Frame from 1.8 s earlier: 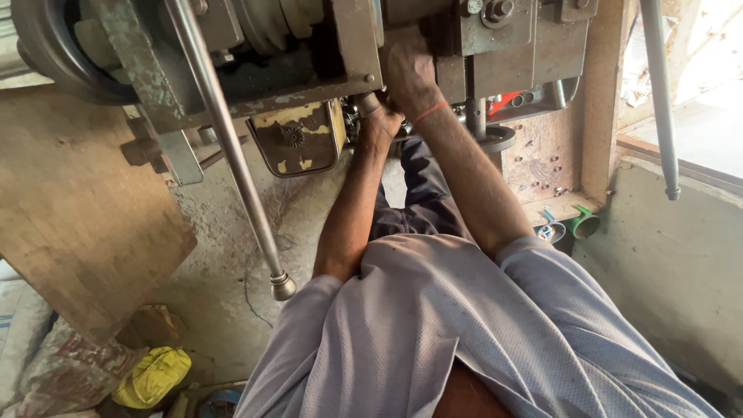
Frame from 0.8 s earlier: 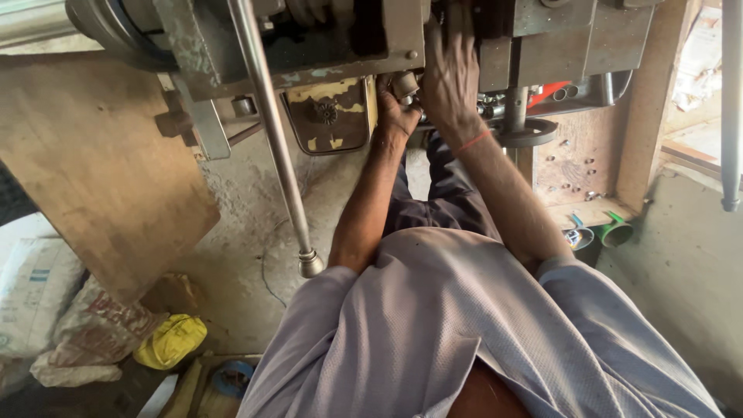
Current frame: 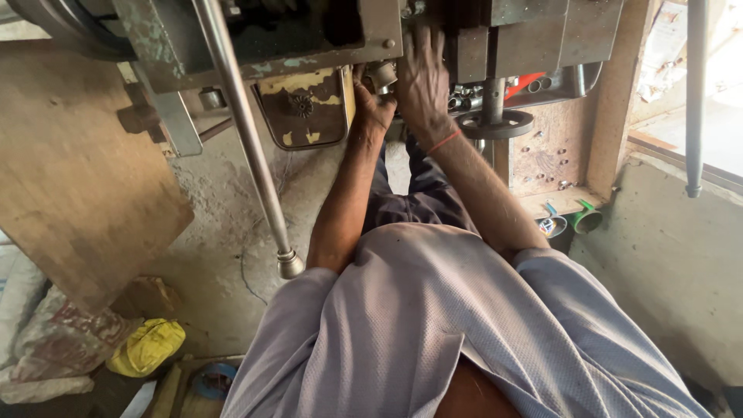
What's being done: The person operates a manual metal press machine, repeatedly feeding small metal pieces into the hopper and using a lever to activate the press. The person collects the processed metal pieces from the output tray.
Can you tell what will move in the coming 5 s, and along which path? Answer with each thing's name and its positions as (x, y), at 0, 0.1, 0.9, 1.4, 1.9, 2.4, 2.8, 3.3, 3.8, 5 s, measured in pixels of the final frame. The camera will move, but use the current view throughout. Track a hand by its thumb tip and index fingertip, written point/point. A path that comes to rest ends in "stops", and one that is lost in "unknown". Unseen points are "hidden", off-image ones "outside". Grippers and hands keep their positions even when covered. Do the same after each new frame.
long steel lever with ball end: (241, 110) (241, 110) (241, 110) (241, 110) (241, 110) (241, 110) outside outside outside outside
dark metal handwheel: (493, 124) (493, 124) (493, 124) (493, 124) (493, 124) (493, 124) (483, 115) (472, 130) (475, 132) (497, 108)
left hand: (355, 54)/(372, 45) (354, 52)/(373, 40) (358, 73)/(359, 58) (350, 83)/(343, 72) (353, 187)/(349, 172) (270, 193)/(271, 187) (321, 170)/(272, 130) (206, 147)/(222, 130) (62, 190)/(67, 170) (11, 223)/(54, 208)
right hand: (411, 59)/(406, 24) (405, 78)/(404, 52) (395, 92)/(391, 73) (413, 119)/(402, 114) (450, 196)/(448, 192) (503, 145)/(517, 131) (460, 123)/(459, 125) (452, 125)/(457, 125) (445, 130)/(453, 130) (438, 113)/(437, 113)

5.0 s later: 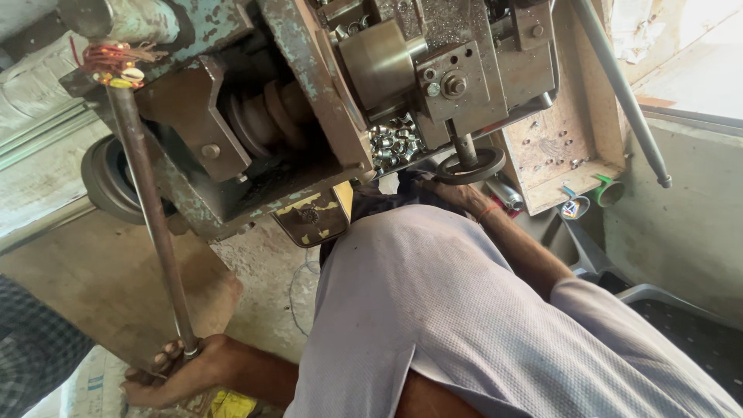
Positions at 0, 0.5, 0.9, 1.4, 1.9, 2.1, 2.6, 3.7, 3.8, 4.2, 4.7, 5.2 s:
right hand: (417, 183)/(419, 177) (497, 184)/(491, 188) (446, 196)/(440, 189) (502, 169)/(470, 185) (521, 164)/(487, 186) (528, 161)/(497, 188) (515, 164)/(497, 192) (444, 185)/(447, 181) (445, 190)/(443, 184) (446, 187)/(446, 188) (523, 155)/(500, 190) (501, 169)/(483, 190)

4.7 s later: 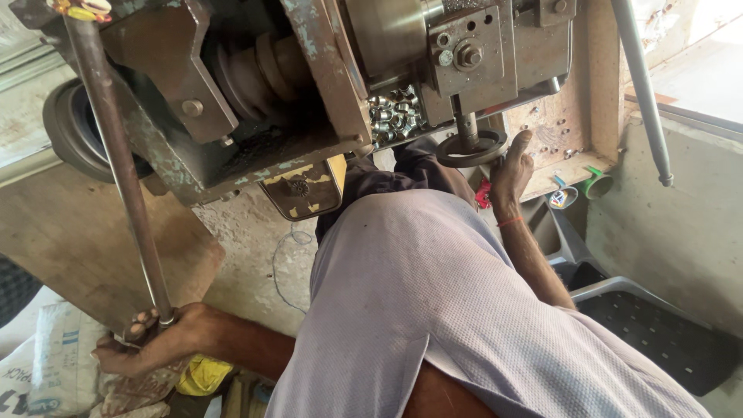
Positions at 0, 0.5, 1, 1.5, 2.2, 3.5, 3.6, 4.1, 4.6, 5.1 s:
left hand: (97, 356)/(116, 336) (104, 352)/(120, 335) (97, 355)/(117, 339) (95, 361)/(118, 342) (102, 357)/(125, 336) (120, 356)/(125, 334) (114, 356)/(125, 336) (99, 355)/(121, 339) stops
right hand: (529, 135)/(501, 171) (504, 149)/(482, 170) (469, 173)/(459, 172) (443, 168)/(446, 172) (525, 138)/(495, 165) (462, 155)/(459, 148) (466, 152)/(460, 142) (461, 158)/(459, 157) (531, 132)/(501, 167) (538, 132)/(514, 167)

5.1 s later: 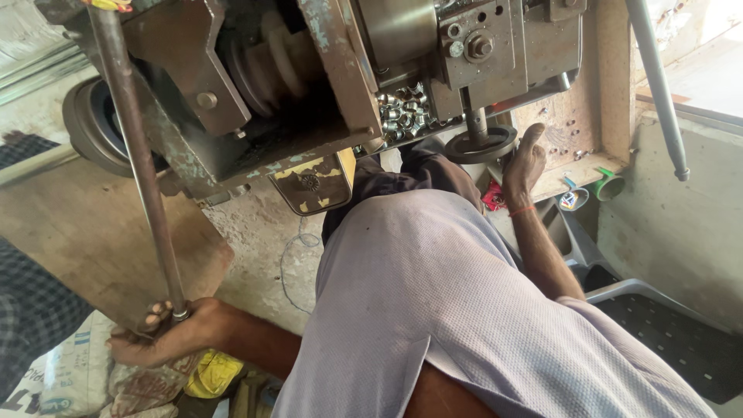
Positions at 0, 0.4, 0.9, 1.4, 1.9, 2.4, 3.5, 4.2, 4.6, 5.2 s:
left hand: (108, 347)/(127, 327) (106, 347)/(125, 330) (127, 345)/(131, 325) (110, 344)/(129, 329) (109, 345)/(128, 329) (111, 344)/(128, 326) (110, 346)/(127, 329) (109, 347)/(123, 331) (110, 348)/(125, 330) (117, 351)/(124, 329)
right hand: (544, 126)/(520, 163) (453, 153)/(456, 150) (469, 149)/(468, 145) (488, 142)/(483, 136) (543, 125)/(516, 162) (509, 138)/(490, 166) (474, 156)/(464, 153) (536, 124)/(511, 161) (497, 145)/(482, 164) (459, 167)/(459, 163)

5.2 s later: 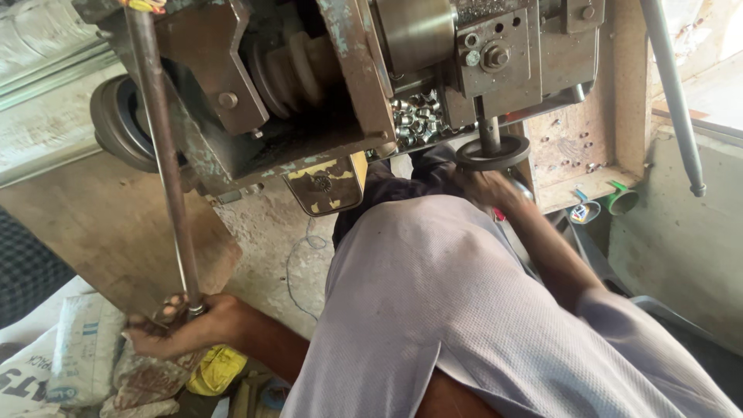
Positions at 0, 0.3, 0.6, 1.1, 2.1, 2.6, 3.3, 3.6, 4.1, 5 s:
right hand: (472, 177)/(472, 173) (482, 162)/(476, 155) (507, 159)/(498, 147) (556, 138)/(520, 168) (481, 186)/(476, 190) (470, 177)/(469, 173) (561, 141)/(529, 174) (563, 140)/(533, 174) (510, 160)/(505, 159) (488, 162)/(499, 152)

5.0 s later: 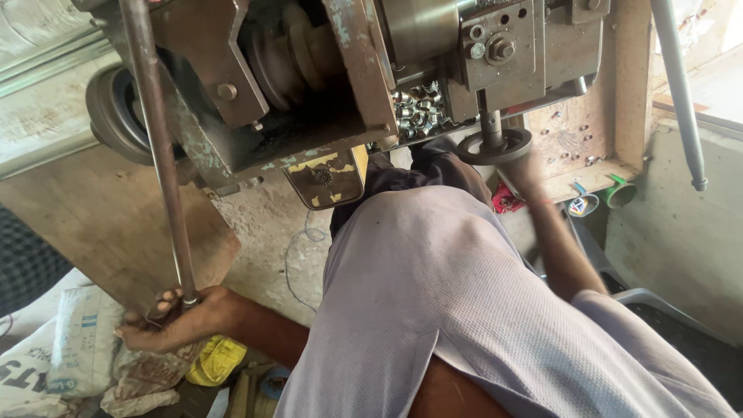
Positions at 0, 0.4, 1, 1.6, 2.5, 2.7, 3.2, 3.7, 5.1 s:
left hand: (119, 335)/(136, 315) (121, 334)/(142, 315) (124, 334)/(138, 314) (135, 334)/(142, 314) (123, 334)/(140, 313) (124, 332)/(139, 312) (142, 321)/(129, 320) (123, 332)/(133, 310) (125, 330)/(137, 309)
right hand: (488, 155)/(500, 145) (554, 135)/(521, 163) (494, 151)/(486, 172) (479, 166)/(473, 158) (529, 144)/(501, 161) (556, 134)/(526, 168) (499, 151)/(489, 170) (483, 181)/(485, 192) (560, 132)/(530, 168)

